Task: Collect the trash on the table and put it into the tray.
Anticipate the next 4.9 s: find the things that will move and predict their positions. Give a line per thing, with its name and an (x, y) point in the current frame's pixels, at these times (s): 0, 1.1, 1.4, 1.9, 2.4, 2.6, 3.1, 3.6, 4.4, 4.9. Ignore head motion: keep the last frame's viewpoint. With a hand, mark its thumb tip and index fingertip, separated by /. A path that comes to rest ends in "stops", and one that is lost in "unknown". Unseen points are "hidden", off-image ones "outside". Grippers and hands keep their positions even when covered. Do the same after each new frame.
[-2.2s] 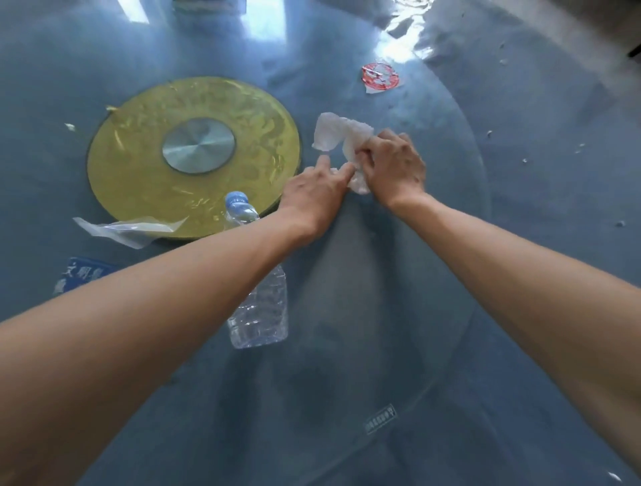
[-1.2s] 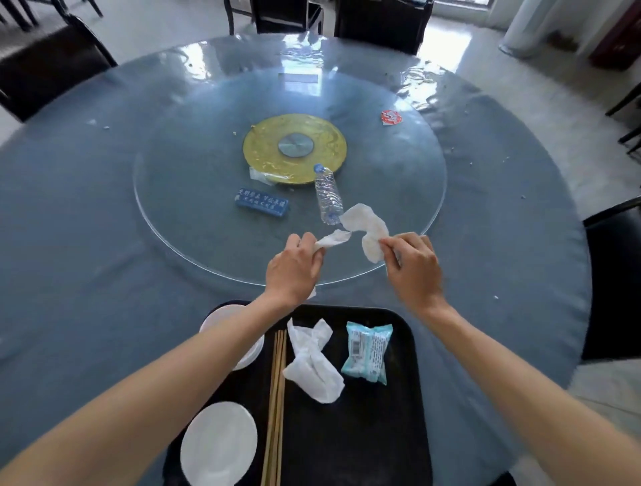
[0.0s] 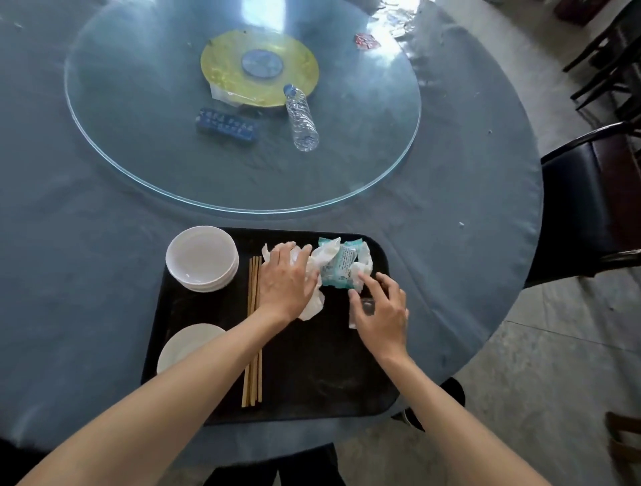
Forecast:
crumpled white tissue with small clear cup: (361, 273) (372, 274) stops
clear plastic wrapper: (226, 97) (233, 95) (236, 100) (274, 148) (336, 287) (335, 285) (336, 279) stops
clear plastic bottle with blue cap: (301, 119) (301, 119) (301, 119) (301, 119) (301, 119) (301, 119) (301, 119) (301, 114) (325, 193) (324, 340)
left hand: (315, 271)/(306, 248) (217, 97)/(223, 87) (221, 99)/(222, 99) (256, 150)/(255, 148) (315, 287)/(317, 287) (317, 288)/(317, 277) (293, 127)/(276, 123) (304, 117)/(290, 118) (327, 208)/(313, 192) (314, 362)/(315, 360)
right hand: (352, 294)/(360, 275) (249, 98)/(244, 86) (250, 98)/(247, 95) (297, 141)/(292, 136) (357, 281)/(351, 277) (369, 283)/(352, 268) (351, 120)/(349, 104) (310, 116)/(320, 117) (344, 199)/(342, 195) (341, 352)/(341, 331)

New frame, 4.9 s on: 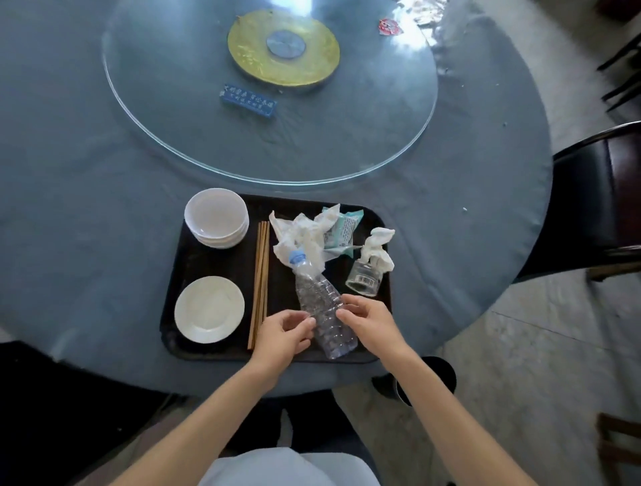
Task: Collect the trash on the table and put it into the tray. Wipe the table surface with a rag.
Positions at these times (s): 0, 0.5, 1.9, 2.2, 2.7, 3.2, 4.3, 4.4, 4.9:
clear plastic bottle with blue cap: (322, 306) (314, 309) (324, 292) stops
left hand: (312, 321)/(312, 319) (316, 326)/(313, 326) outside outside unknown
right hand: (337, 314)/(338, 298) (336, 309)/(336, 297) outside outside unknown

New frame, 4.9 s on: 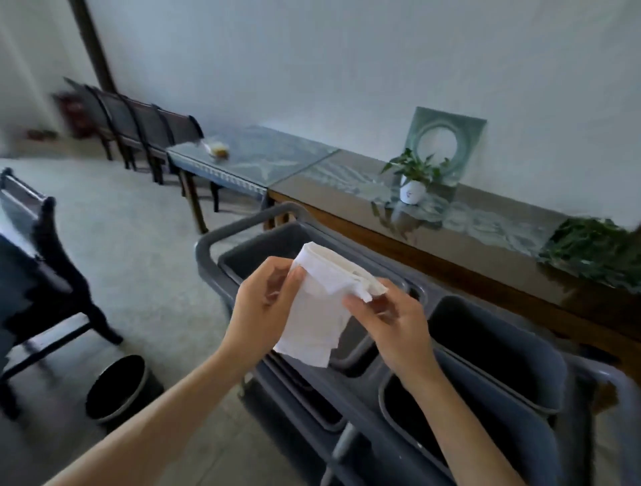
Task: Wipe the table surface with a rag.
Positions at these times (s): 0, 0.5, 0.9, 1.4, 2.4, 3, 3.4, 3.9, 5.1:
white cloth rag: (320, 303) outside outside hidden hidden hidden hidden hidden hidden
left hand: (298, 270)/(304, 272) outside unknown
right hand: (346, 302)/(350, 284) outside unknown

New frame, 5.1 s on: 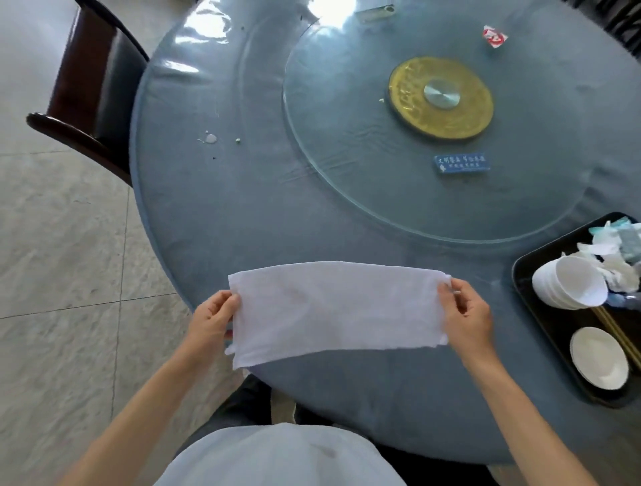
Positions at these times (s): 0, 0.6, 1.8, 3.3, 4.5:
white cloth rag: (339, 310) (322, 316) (240, 214) (209, 65) outside
left hand: (238, 297)/(248, 305) (238, 322)/(229, 311) (238, 216)/(224, 195) (210, 72)/(209, 44) (248, 3)/outside
right hand: (446, 285)/(438, 288) (381, 278)/(382, 260) (241, 225)/(247, 192) (207, 69)/(228, 53) outside

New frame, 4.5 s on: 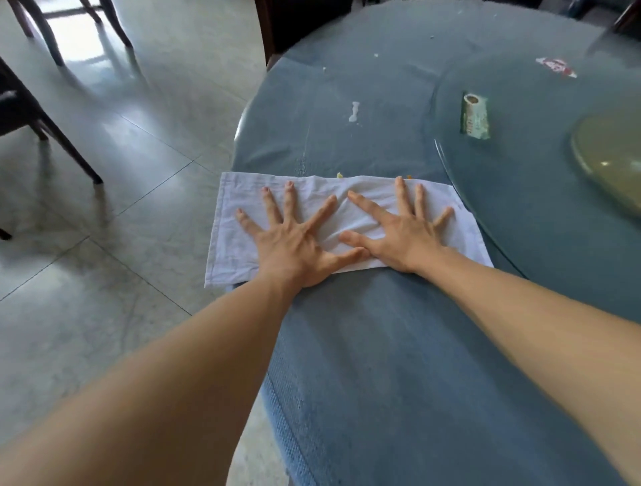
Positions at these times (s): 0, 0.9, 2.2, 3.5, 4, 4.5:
white cloth rag: (343, 225) (338, 116) (372, 38) (447, 12) (477, 11) (520, 17)
left hand: (366, 247)/(332, 189) (343, 129)/(337, 93) (371, 41)/(381, 24) (438, 6)/(458, 4) (467, 5)/(492, 6) (512, 9)/(539, 14)
right hand: (341, 235)/(354, 193) (332, 119)/(355, 100) (370, 39)/(394, 33) (443, 7)/(467, 12) (474, 5)/(498, 13) (519, 13)/(543, 21)

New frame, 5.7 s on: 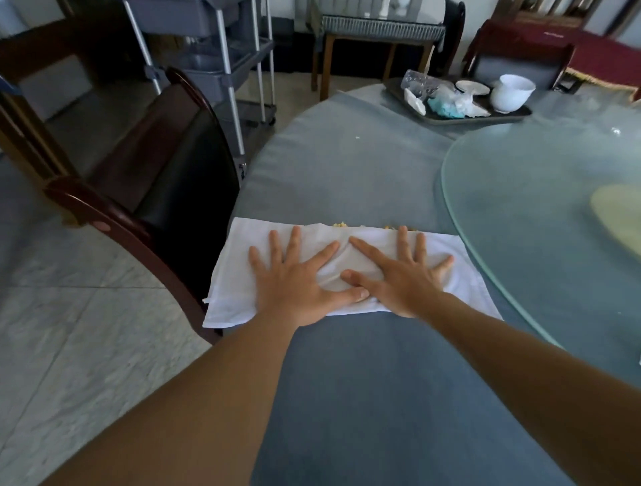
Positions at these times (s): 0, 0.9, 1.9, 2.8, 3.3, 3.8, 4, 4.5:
white cloth rag: (344, 271) (329, 164) (351, 119) (354, 119) (353, 122) (357, 107) stops
left hand: (367, 292)/(335, 238) (335, 171)/(330, 143) (351, 123)/(358, 108) (351, 120)/(360, 111) (337, 129)/(348, 125) (342, 88)/(328, 97) (370, 95)/(369, 104) (370, 108)/(369, 104)
right hand: (345, 273)/(357, 235) (327, 164)/(346, 149) (347, 114)/(369, 111) (353, 119)/(373, 114) (347, 121)/(369, 116) (354, 118)/(373, 121) (345, 116)/(360, 124) (354, 106)/(357, 109)

